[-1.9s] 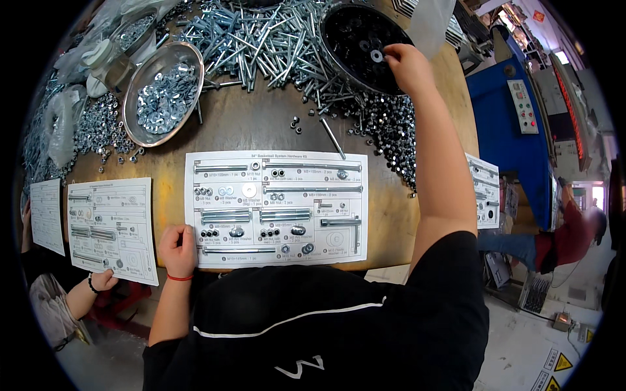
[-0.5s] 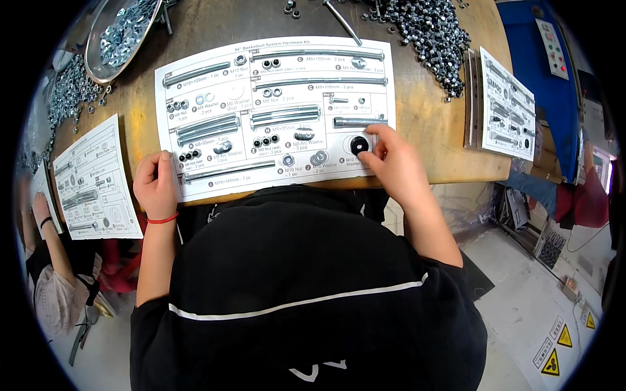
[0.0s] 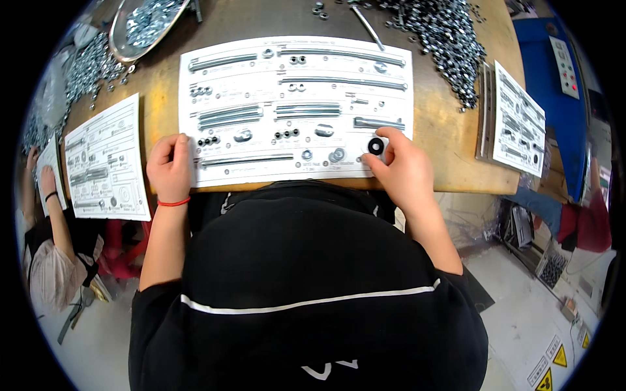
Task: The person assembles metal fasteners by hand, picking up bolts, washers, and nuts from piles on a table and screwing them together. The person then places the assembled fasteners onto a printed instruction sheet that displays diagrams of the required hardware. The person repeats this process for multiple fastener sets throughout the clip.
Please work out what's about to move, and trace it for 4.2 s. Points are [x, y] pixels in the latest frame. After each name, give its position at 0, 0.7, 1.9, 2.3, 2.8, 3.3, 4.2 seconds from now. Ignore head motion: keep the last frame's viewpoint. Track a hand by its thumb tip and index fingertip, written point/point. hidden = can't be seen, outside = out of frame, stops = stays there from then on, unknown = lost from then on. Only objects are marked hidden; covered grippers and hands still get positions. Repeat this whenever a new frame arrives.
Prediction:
printed hardware kit sheet: [296, 109] [296, 109] [305, 117] [325, 116] [355, 107] [367, 108] [243, 83]
printed hardware kit sheet: [106, 164] [106, 164] [106, 164] [106, 164] [106, 164] [106, 164] [77, 166]
left hand: [182, 139]/[183, 140] [201, 147]/[174, 120] [187, 97]/[203, 86] [210, 89]/[226, 79] [244, 87]/[256, 77] [256, 95]/[266, 87] [71, 178]/[68, 182]
right hand: [368, 157]/[379, 136] [419, 131]/[426, 115] [438, 175]/[455, 161] [450, 175]/[466, 169] [488, 179]/[494, 172] [488, 166]/[491, 160] [116, 135]/[112, 123]

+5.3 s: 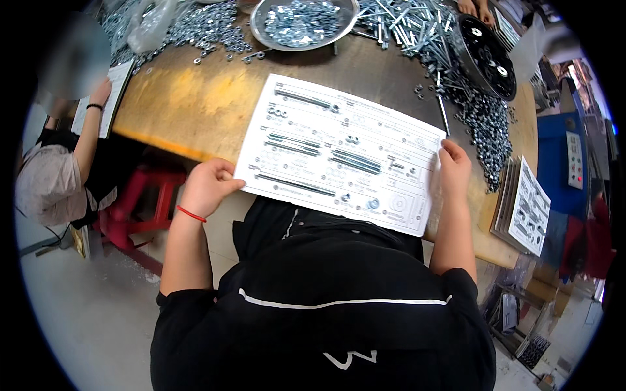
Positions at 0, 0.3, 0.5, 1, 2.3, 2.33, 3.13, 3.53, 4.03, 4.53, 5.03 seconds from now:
printed hardware kit sheet: [342, 154] [345, 162] [325, 153] [330, 162] stops
black plastic washer: hidden hidden hidden hidden hidden hidden hidden hidden [428, 129] [385, 215] [386, 215]
steel socket wrench: hidden hidden hidden hidden [407, 123] [402, 146] [387, 194] stops
left hand: [240, 183]/[235, 177] [225, 183]/[218, 172] [220, 173]/[209, 166] [236, 103]/[229, 108] [231, 94]/[228, 100] [229, 94]/[227, 100] [229, 94]/[225, 101] [229, 98]/[224, 104] [227, 94]/[224, 100] [224, 89]/[220, 93] [237, 116]/[237, 101]
right hand: [440, 149]/[442, 141] [440, 159]/[446, 154] [407, 137]/[417, 128] [332, 111]/[334, 103] [425, 153]/[427, 143] [422, 169]/[423, 158] [457, 84]/[462, 78] [441, 33]/[444, 32] [436, 125]/[436, 121] [389, 223]/[395, 212] [420, 227]/[425, 219]

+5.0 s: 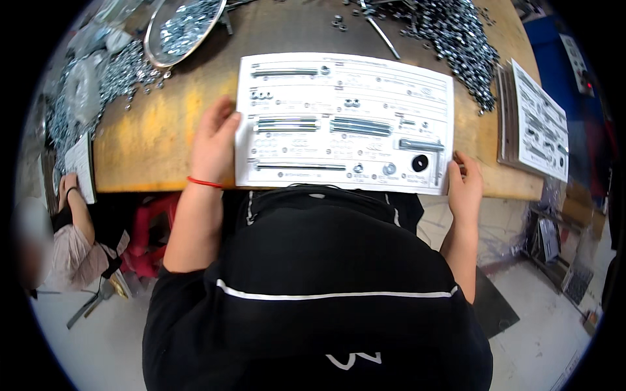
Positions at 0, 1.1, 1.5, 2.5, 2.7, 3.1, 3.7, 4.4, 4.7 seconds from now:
three dark lock nuts: hidden hidden hidden hidden hidden [337, 40] [338, 146] stops
three dark lock nuts: hidden hidden hidden hidden hidden [320, 25] [255, 75] [267, 145] [267, 145]
left hand: [234, 115]/[227, 100] [330, 21]/[323, 18] [305, 23]/[302, 23] [304, 2]/[303, 3] [286, 24]/[287, 22] [319, 30]/[320, 21] [265, 79]/[267, 68] [274, 116]/[274, 99] [357, 14]/[363, 9]
right hand: [454, 163]/[456, 153] [371, 20]/[375, 18] [346, 26]/[349, 24] [342, 40]/[345, 31] [330, 40]/[329, 32] [338, 43]/[335, 37] [344, 151]/[338, 142] [404, 84]/[402, 71] [398, 30]/[391, 26]

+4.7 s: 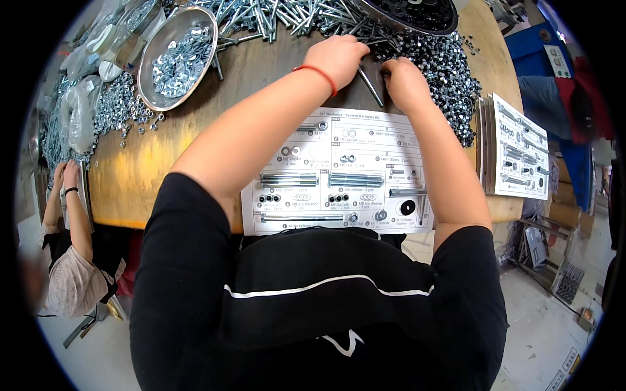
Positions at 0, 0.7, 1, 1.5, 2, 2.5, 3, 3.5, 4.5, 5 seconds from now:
dark lock nut: [384, 68] [359, 132] [352, 132] [355, 134] [355, 134] [355, 134] [355, 134] [355, 134] [355, 134] hidden
long steel bolt: [371, 87] [371, 87] [371, 87] [369, 77] [418, 121] [381, 126] [378, 127] [378, 128] [389, 130] [389, 130]
long steel bolt: hidden hidden hidden [349, 43] [349, 83] [365, 121] [365, 124] [366, 126] [386, 128] [386, 128]
long steel bolt: hidden hidden hidden hidden hidden hidden hidden hidden [437, 77] [387, 153]
left hand: [353, 60]/[359, 54] [344, 132]/[344, 126] [342, 137]/[341, 127] [356, 55]/[340, 53] [321, 95]/[313, 95] [332, 122]/[329, 122] [332, 124]/[331, 124] [335, 123]/[330, 120] [330, 48]/[323, 42] [374, 154]/[374, 151]
right hand: [390, 75]/[384, 70] [359, 138]/[362, 130] [354, 139]/[355, 127] [383, 93]/[390, 92] [420, 125]/[422, 118] [390, 131]/[391, 126] [390, 131]/[390, 127] [391, 131]/[393, 125] [443, 78]/[446, 73] [396, 155]/[396, 150]

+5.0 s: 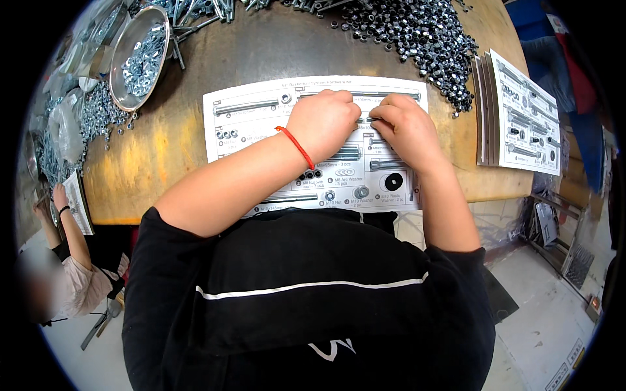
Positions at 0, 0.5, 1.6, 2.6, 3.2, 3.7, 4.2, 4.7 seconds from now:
small stack of curved silver washers: hidden hidden hidden [189, 110] [186, 114] [184, 118] [185, 117] [179, 121]
left hand: [350, 123]/[350, 119] [352, 125]/[352, 117] [187, 109]/[190, 113] [170, 119]/[170, 118] [184, 122]/[181, 113] [186, 124]/[180, 117] [186, 124]/[181, 122] [176, 122]/[173, 120]
right hand: [377, 123]/[376, 116] [377, 126]/[377, 118] [172, 38]/[175, 30] [194, 93]/[189, 87] [193, 115]/[187, 108] [188, 118]/[183, 114] stops

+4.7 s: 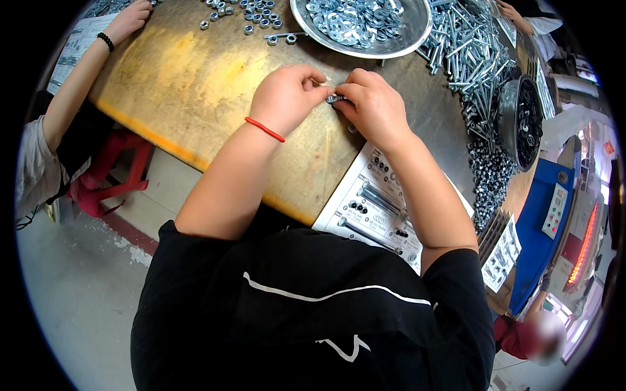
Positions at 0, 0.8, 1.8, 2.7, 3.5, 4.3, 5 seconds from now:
small stack of curved silver washers: [335, 99] [379, 220] stops
small stack of curved silver washers: hidden [340, 90] [346, 98] [335, 103] [411, 210] [429, 242] [418, 241]
left hand: [326, 93]/[319, 85] [321, 70]/[312, 65] [338, 100]/[338, 92] [329, 85]/[327, 78] [413, 206]/[404, 210] [429, 237]/[420, 230] [331, 105]/[325, 92]
right hand: [340, 104]/[340, 95] [379, 227]/[386, 220] [354, 107]/[357, 99] [338, 106]/[343, 99] [411, 219]/[418, 205] [423, 246]/[430, 239] [415, 242]/[422, 235]

